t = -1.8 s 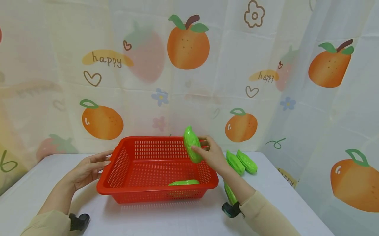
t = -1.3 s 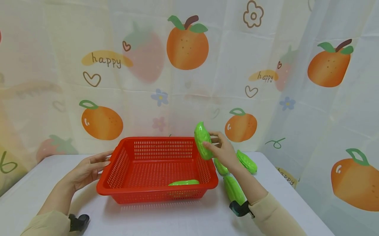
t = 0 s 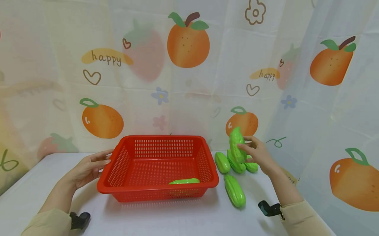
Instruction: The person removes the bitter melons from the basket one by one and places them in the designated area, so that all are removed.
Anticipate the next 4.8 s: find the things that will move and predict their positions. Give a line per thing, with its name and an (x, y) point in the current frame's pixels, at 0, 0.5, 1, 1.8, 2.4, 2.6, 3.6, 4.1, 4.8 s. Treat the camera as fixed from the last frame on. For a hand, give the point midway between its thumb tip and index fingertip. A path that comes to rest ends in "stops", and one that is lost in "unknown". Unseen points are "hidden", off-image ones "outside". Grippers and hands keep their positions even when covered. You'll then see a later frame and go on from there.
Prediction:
green bitter melon: (237, 146) (241, 154) (244, 163) (250, 181) (253, 189) stops
right hand: (235, 140) (238, 147) (240, 158) (245, 173) (247, 180) stops

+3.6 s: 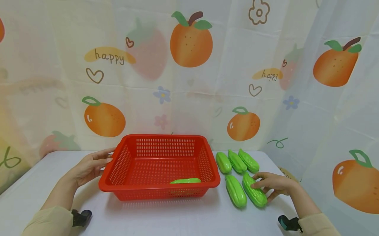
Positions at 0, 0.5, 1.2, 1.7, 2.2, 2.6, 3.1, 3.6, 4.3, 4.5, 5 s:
right hand: (248, 183) (248, 183) (249, 181) (249, 173) (242, 164) (232, 157) (222, 150) (209, 149) (188, 154) (184, 157) (175, 164)

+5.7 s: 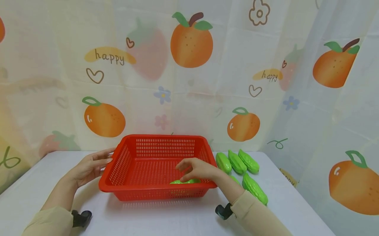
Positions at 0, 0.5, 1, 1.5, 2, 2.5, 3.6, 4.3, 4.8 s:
green bitter melon: (186, 184) (185, 184) (184, 184) (181, 183) (178, 177) (179, 171) (190, 152) (206, 147) (223, 149)
right hand: (175, 174) (177, 181) (180, 182) (178, 181) (175, 177) (174, 168) (187, 148) (204, 143) (221, 144)

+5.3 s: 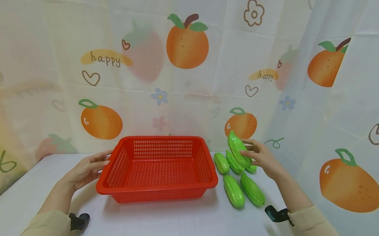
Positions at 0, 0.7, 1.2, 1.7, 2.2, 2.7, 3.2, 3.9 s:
green bitter melon: (239, 150) (251, 163) (259, 170) (262, 182) (264, 185) stops
right hand: (236, 145) (246, 157) (255, 166) (258, 176) stops

